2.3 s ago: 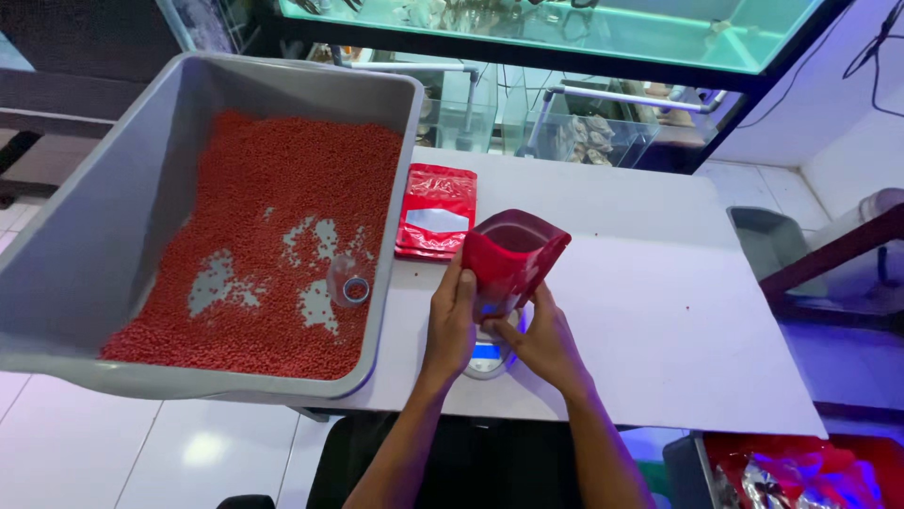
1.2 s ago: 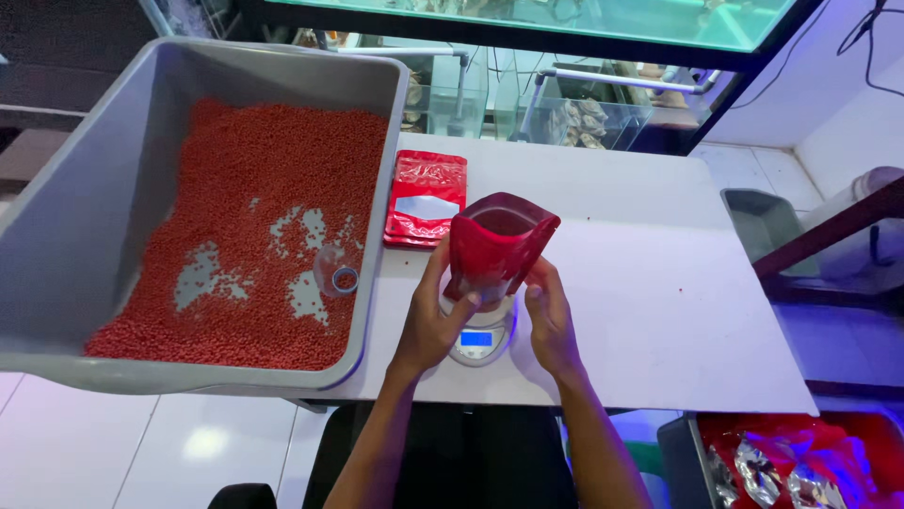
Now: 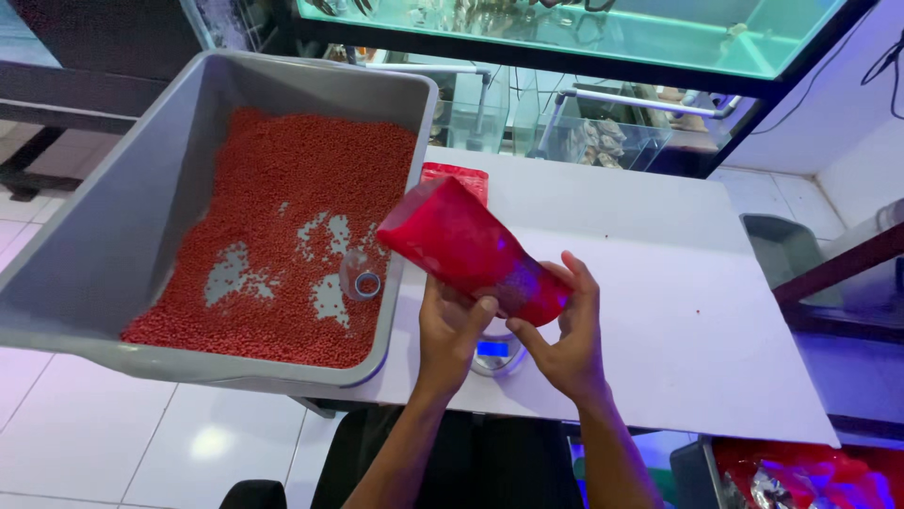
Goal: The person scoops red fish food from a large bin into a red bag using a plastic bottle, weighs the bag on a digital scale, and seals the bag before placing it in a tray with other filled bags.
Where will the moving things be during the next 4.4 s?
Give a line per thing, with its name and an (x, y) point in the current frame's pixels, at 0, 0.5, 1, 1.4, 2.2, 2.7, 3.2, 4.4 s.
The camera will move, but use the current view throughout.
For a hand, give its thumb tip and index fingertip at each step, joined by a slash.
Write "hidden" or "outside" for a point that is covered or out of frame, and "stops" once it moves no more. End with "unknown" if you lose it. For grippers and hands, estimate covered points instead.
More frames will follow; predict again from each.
red pouch filled with fish food: (473, 252) (446, 236) (439, 235) (448, 241) (511, 258) (515, 266) (514, 266) (470, 252)
left hand: (493, 301)/(463, 251) (460, 278)/(440, 237) (456, 274)/(442, 238) (445, 274)/(436, 238) (502, 285)/(480, 234) (495, 283)/(486, 235) (497, 289)/(490, 237) (471, 285)/(432, 232)
right hand: (502, 324)/(568, 253) (498, 284)/(568, 198) (496, 282)/(560, 192) (500, 291)/(556, 214) (494, 325)/(524, 267) (506, 308)/(529, 262) (513, 306)/(533, 259) (494, 330)/(539, 258)

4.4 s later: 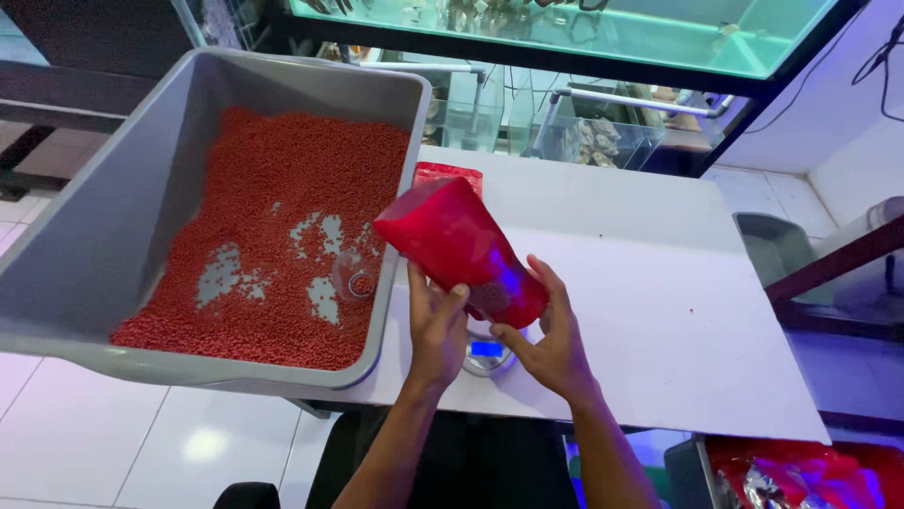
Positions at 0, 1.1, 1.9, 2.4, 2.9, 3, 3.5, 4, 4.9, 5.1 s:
red pouch filled with fish food: (463, 252) (434, 233) (467, 243) (511, 259) (509, 261) (510, 260) (509, 261) (515, 261) (620, 323) (620, 334)
left hand: (464, 284)/(425, 231) (433, 273)/(419, 229) (441, 263)/(442, 225) (478, 267)/(484, 232) (473, 268)/(473, 224) (471, 269)/(474, 225) (470, 269)/(474, 227) (482, 270)/(498, 241) (582, 314)/(603, 300) (589, 322)/(604, 297)
right hand: (488, 330)/(533, 258) (494, 276)/(552, 184) (486, 317)/(529, 240) (482, 319)/(511, 272) (511, 292)/(534, 245) (512, 292)/(534, 246) (507, 295)/(529, 248) (496, 309)/(525, 261) (609, 354)/(619, 337) (609, 353)/(620, 332)

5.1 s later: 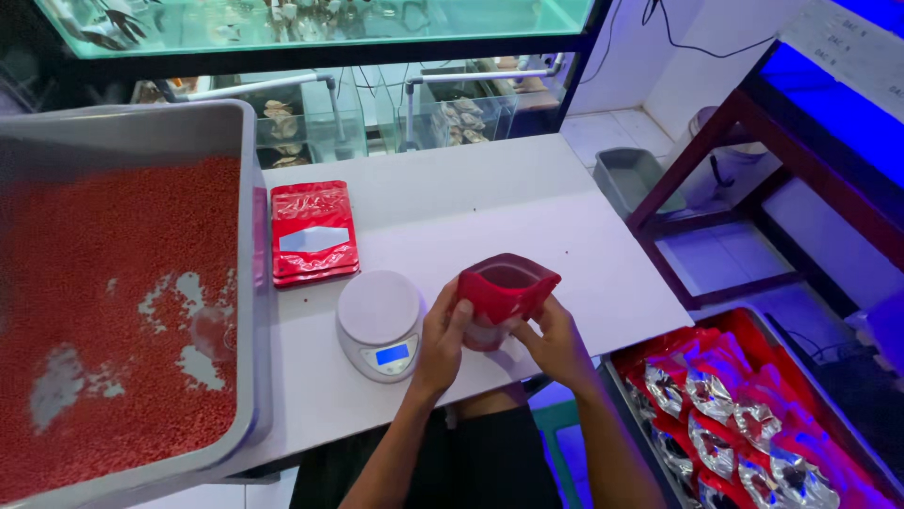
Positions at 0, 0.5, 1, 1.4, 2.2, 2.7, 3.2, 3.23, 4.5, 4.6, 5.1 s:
red pouch filled with fish food: (501, 298) (492, 317) (492, 315) (492, 316) (489, 316) (490, 319) (488, 317) (488, 317) (545, 308) (565, 312) (664, 353)
left hand: (468, 298)/(477, 270) (494, 305)/(490, 291) (502, 297)/(498, 288) (496, 305)/(495, 284) (476, 296)/(475, 287) (504, 303)/(498, 293) (478, 301)/(476, 277) (476, 300)/(474, 281) (534, 344)/(539, 268) (549, 345)/(559, 271) (642, 377)/(660, 304)
right hand: (500, 318)/(504, 295) (512, 304)/(514, 290) (504, 296)/(509, 287) (510, 301)/(511, 288) (526, 297)/(529, 293) (495, 309)/(500, 286) (518, 302)/(521, 287) (519, 301)/(523, 289) (540, 340)/(558, 300) (557, 344)/(577, 305) (647, 392)/(687, 357)

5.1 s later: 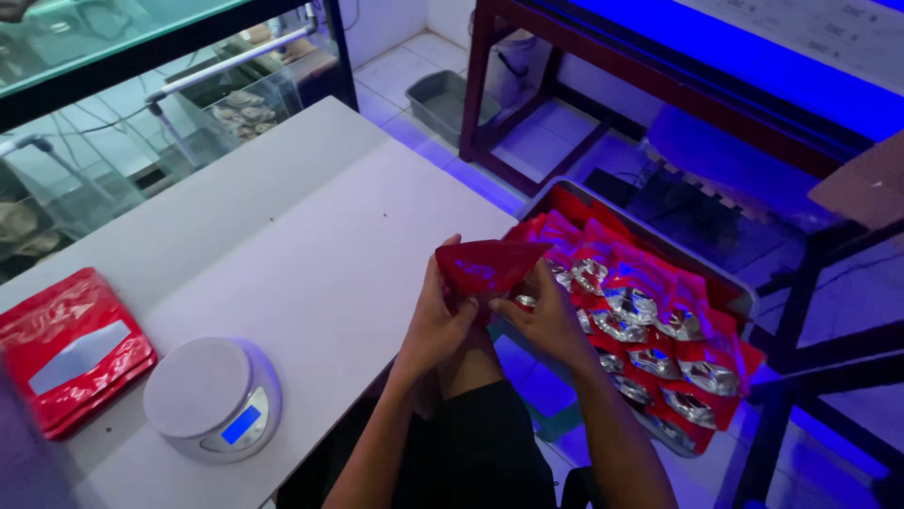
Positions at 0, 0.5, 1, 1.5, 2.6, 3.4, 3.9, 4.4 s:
red pouch filled with fish food: (486, 271) (526, 268) (544, 252) (616, 229) (602, 261) (600, 258) (599, 255) (604, 251)
left hand: (474, 305)/(457, 233) (524, 290)/(502, 228) (544, 273)/(505, 215) (612, 228)/(609, 198) (613, 255)/(613, 248) (612, 244)/(608, 242) (611, 240)/(607, 238) (627, 269)/(622, 239)
right hand: (492, 310)/(509, 262) (525, 302)/(559, 259) (548, 295)/(585, 253) (602, 278)/(654, 223) (603, 275)/(616, 247) (601, 266)/(609, 243) (604, 257)/(611, 239) (623, 288)/(643, 249)

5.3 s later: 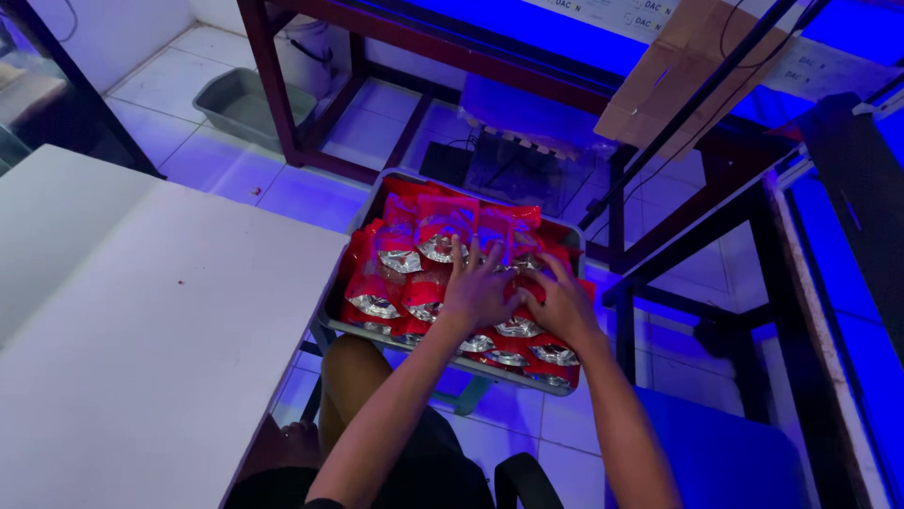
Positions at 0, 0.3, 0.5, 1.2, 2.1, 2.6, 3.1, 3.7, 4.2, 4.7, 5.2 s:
left hand: (523, 297)/(514, 271) (522, 301)/(511, 271) (522, 300)/(509, 270) (514, 279)/(515, 252) (223, 342)/(219, 320) outside outside outside outside outside outside
right hand: (519, 295)/(520, 271) (520, 287)/(521, 269) (520, 282)/(521, 268) (512, 277)/(512, 240) (257, 366)/(238, 293) (2, 497)/outside outside outside outside outside outside

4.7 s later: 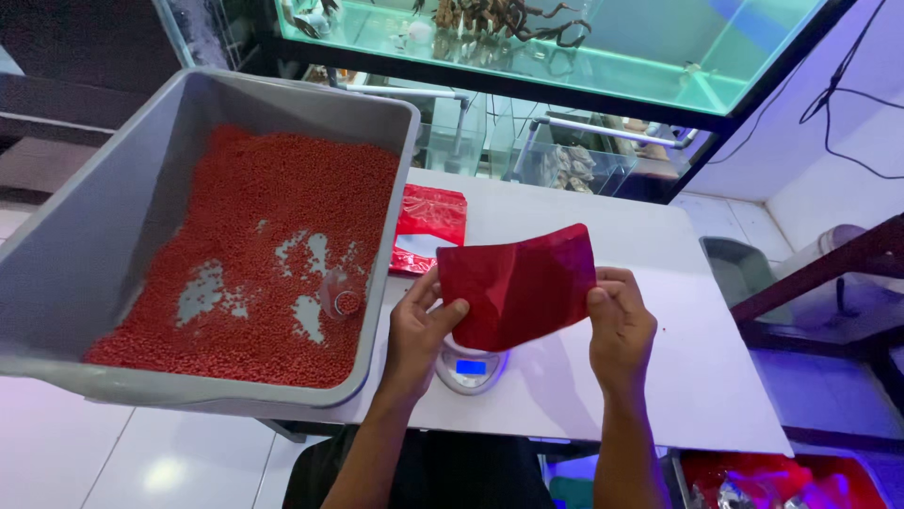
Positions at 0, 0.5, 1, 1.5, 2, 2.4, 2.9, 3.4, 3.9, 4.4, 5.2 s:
empty red pouch with clear window: (516, 290) (525, 278) (488, 289) (474, 279) (470, 294) (479, 300) (502, 267) (538, 287) (534, 289) (524, 289) (512, 303)
left hand: (469, 303)/(448, 264) (508, 324)/(500, 299) (513, 333)/(511, 303) (519, 334)/(515, 308) (519, 345)/(517, 305) (536, 343)/(530, 288) (544, 337)/(556, 290) (488, 270)/(467, 230) (482, 266)/(456, 234) (480, 270)/(463, 256) (444, 264)/(464, 272)
right hand: (592, 286)/(577, 299) (489, 356)/(514, 308) (515, 360)/(522, 310) (522, 334)/(524, 325) (547, 329)/(542, 323) (558, 320)/(556, 324) (542, 354)/(527, 337) (597, 365)/(566, 330) (571, 368)/(555, 329) (551, 366)/(542, 333) (588, 357)/(580, 373)

